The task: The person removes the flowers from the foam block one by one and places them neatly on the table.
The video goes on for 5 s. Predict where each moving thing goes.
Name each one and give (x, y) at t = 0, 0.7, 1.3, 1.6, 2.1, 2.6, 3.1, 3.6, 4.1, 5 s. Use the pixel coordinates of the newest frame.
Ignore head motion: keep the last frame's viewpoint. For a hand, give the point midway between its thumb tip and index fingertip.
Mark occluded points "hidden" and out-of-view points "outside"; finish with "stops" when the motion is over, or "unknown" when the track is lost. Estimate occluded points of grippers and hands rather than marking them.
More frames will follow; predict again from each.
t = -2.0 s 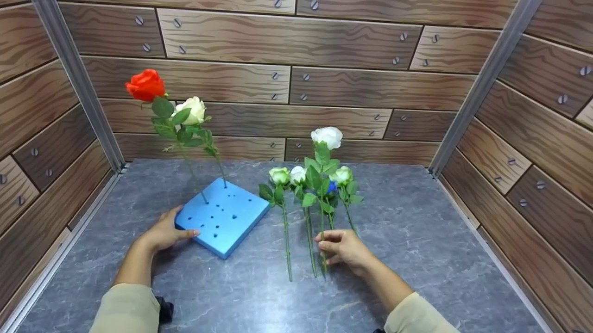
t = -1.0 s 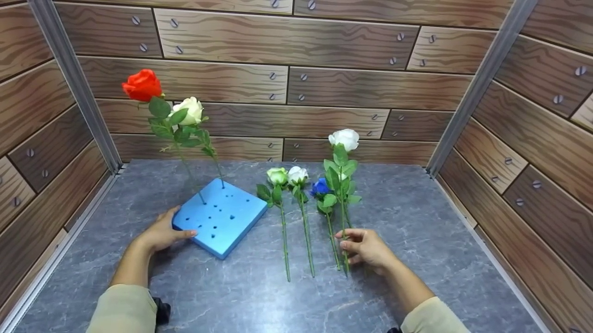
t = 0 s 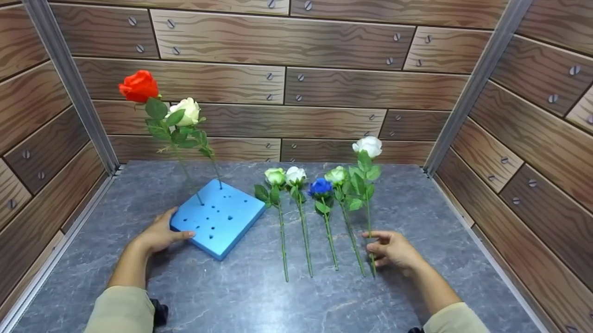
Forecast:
white rose with long leafy stem: (367, 195) (377, 202) (376, 212) (377, 212) (375, 212) (376, 211) (373, 214) stops
right hand: (370, 243) (384, 246) (393, 249) (393, 247) (391, 247) (391, 248) (390, 248) (390, 242) (367, 212) (290, 200)

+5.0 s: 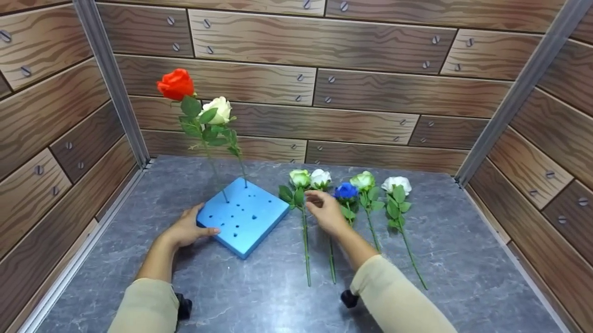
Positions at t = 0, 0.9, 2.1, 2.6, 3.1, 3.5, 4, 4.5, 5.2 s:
red rose with long leafy stem: (202, 136) (202, 136) (201, 141) (217, 142) (234, 138) (235, 127) (249, 124) (279, 125) (267, 128)
right hand: (314, 203) (255, 204) (233, 199) (235, 197) (239, 193) (243, 191) (247, 188) (253, 185) (266, 193)

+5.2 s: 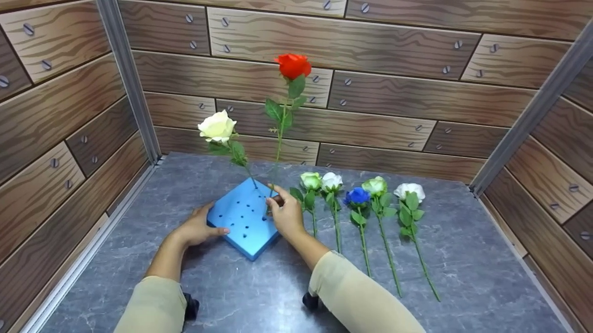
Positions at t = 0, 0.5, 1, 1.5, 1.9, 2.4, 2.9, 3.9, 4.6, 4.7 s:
red rose with long leafy stem: (282, 130) (292, 140) (299, 145) (304, 152) (317, 158) (322, 161) (327, 171) (352, 187) (375, 195) (379, 196)
right hand: (277, 195) (287, 204) (295, 211) (300, 218) (311, 222) (319, 227) (329, 235) (362, 246) (385, 251) (389, 251)

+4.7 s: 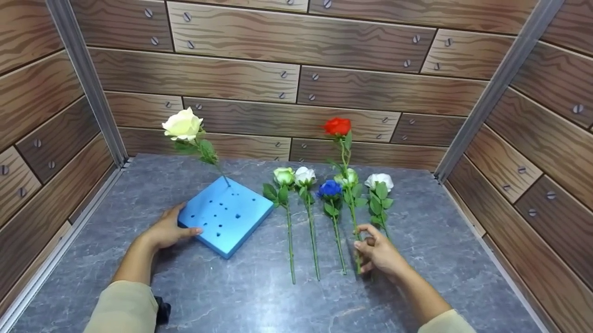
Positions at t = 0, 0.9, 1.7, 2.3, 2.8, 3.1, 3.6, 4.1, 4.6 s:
red rose with long leafy stem: (349, 187) (378, 197) (403, 205) (416, 218) (416, 224) stops
right hand: (361, 239) (390, 248) (416, 256) (429, 262) (435, 265) (436, 265) (435, 268) (433, 258) (412, 243)

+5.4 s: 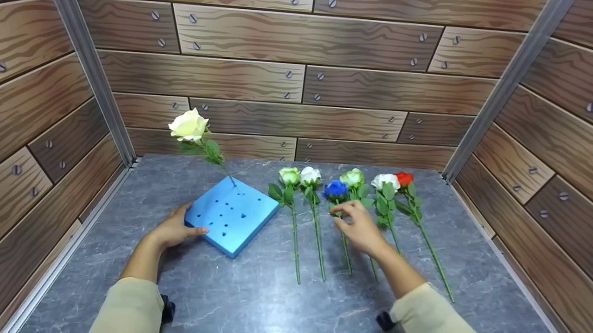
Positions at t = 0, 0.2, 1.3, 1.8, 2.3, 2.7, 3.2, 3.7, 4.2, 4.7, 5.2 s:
large pale yellow rose with leafy stem: (211, 149) (211, 149) (211, 149) (211, 149) (211, 149) (211, 149) (212, 151) (225, 155) (232, 158) (234, 158) (241, 132)
right hand: (339, 219) (326, 213) (269, 196) (257, 188) (248, 184) (244, 184) (241, 185) (242, 185) (244, 183) (245, 184) (248, 182)

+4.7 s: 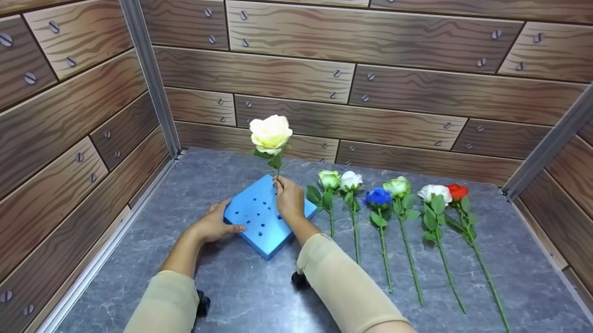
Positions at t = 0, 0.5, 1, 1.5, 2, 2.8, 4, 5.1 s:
large pale yellow rose with leafy stem: (275, 158) (284, 132) (281, 133) (299, 138) (297, 150) (311, 161) (337, 173) (363, 189)
right hand: (283, 184) (287, 182) (289, 190) (303, 197) (306, 208) (321, 220) (348, 231) (376, 248)

